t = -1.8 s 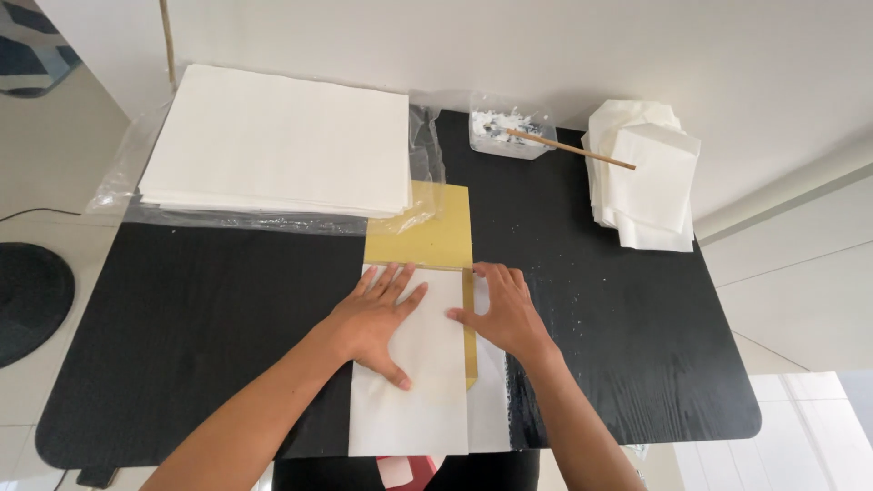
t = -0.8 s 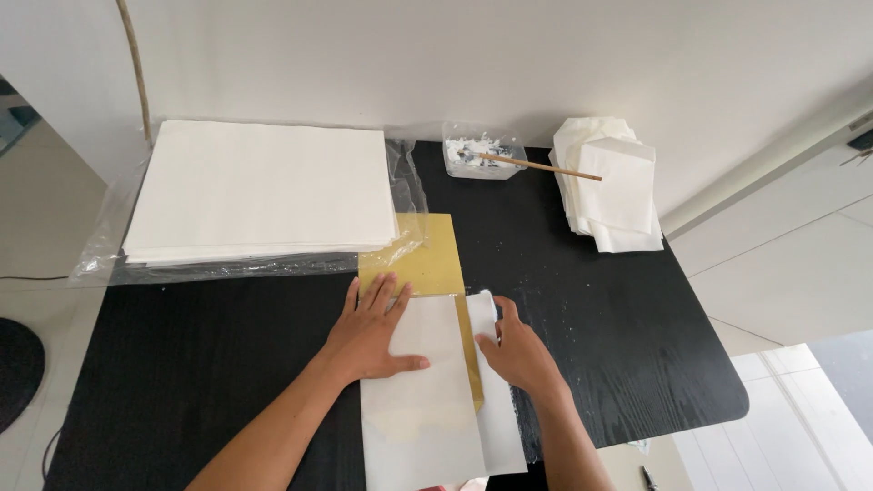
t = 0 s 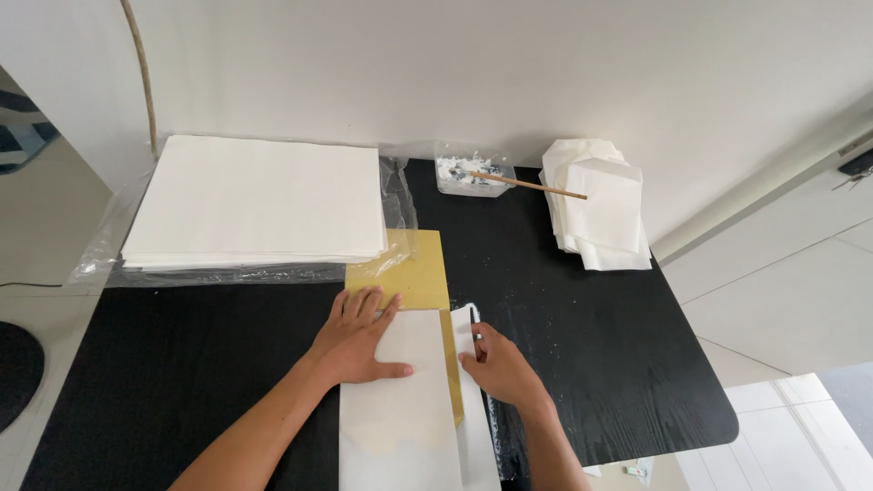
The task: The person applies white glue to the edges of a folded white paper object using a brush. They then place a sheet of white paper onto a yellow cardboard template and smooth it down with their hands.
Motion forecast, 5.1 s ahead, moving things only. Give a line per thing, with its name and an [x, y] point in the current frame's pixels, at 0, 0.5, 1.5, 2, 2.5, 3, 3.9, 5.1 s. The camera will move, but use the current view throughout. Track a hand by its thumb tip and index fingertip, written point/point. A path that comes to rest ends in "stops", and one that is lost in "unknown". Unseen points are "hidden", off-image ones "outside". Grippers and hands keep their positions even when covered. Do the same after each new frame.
folded white paper sheet: [409, 405] [402, 404] [401, 401] [404, 404] [403, 397] [400, 398] [395, 402] [387, 399]
left hand: [414, 369]/[397, 295] [417, 364]/[410, 302] [435, 361]/[431, 310] [422, 393]/[419, 328] [428, 394]/[425, 322] [427, 400]/[441, 334] [452, 408]/[430, 326] [436, 426]/[425, 326]
right hand: [460, 353]/[463, 336] [433, 363]/[440, 327] [456, 390]/[460, 369] [457, 382]/[463, 360] [434, 370]/[446, 335] [428, 372]/[437, 339] outside/[447, 445] [448, 483]/[453, 409]

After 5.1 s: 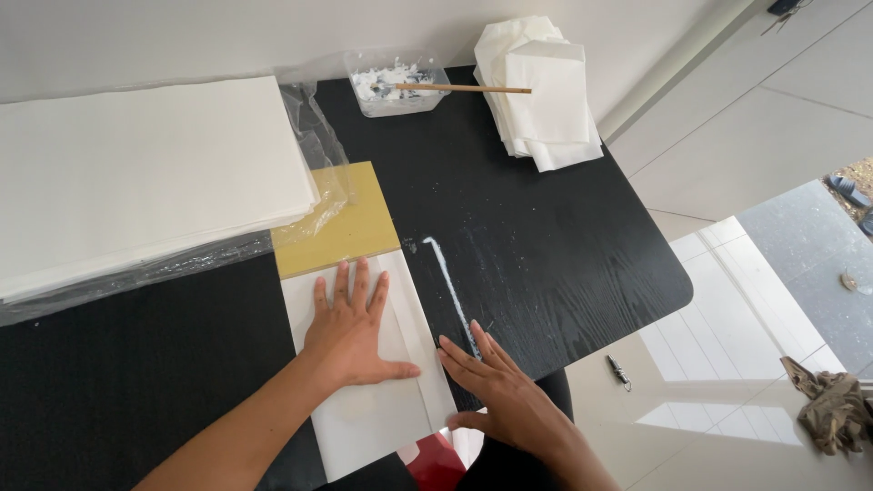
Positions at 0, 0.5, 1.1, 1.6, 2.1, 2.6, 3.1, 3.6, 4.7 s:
folded white paper sheet: [364, 360] [363, 365] [374, 357] [381, 348] [373, 325] [370, 299] stops
wooden-handled glue brush: [457, 87] [457, 87] [457, 87] [457, 87] [457, 87] [457, 87] [455, 72] [449, 76] [555, 52]
left hand: [422, 371]/[386, 274] [415, 377]/[383, 268] [421, 376]/[405, 280] [420, 379]/[422, 282] [424, 370]/[425, 280] [433, 371]/[426, 274] [441, 323]/[428, 285] [442, 326]/[428, 282] [416, 349]/[427, 289]
right hand: [447, 422]/[435, 351] [434, 443]/[430, 377] [472, 399]/[478, 364] [466, 352]/[483, 313] [486, 116]/[503, 121] [483, 59]/[478, 73] [473, 56]/[466, 59] [466, 59]/[457, 64] [584, 20]/[567, 36]

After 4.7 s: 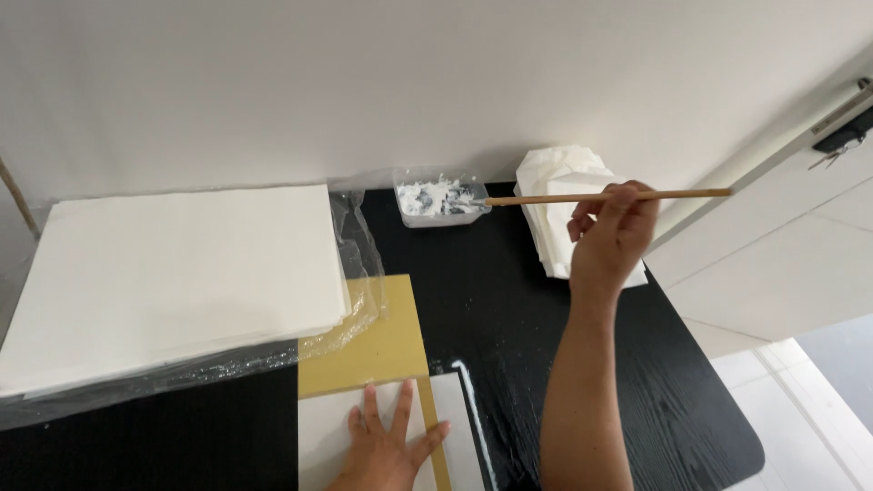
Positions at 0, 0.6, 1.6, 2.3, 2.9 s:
folded white paper sheet: [389, 439] [397, 470] [400, 476] [398, 470] [398, 465]
wooden-handled glue brush: [597, 198] [559, 297] [545, 302] [540, 301] [538, 303]
right hand: [632, 185]/[612, 194] [573, 282]/[555, 283] [543, 298]/[537, 295] [533, 302]/[531, 303] [532, 303]/[530, 306]

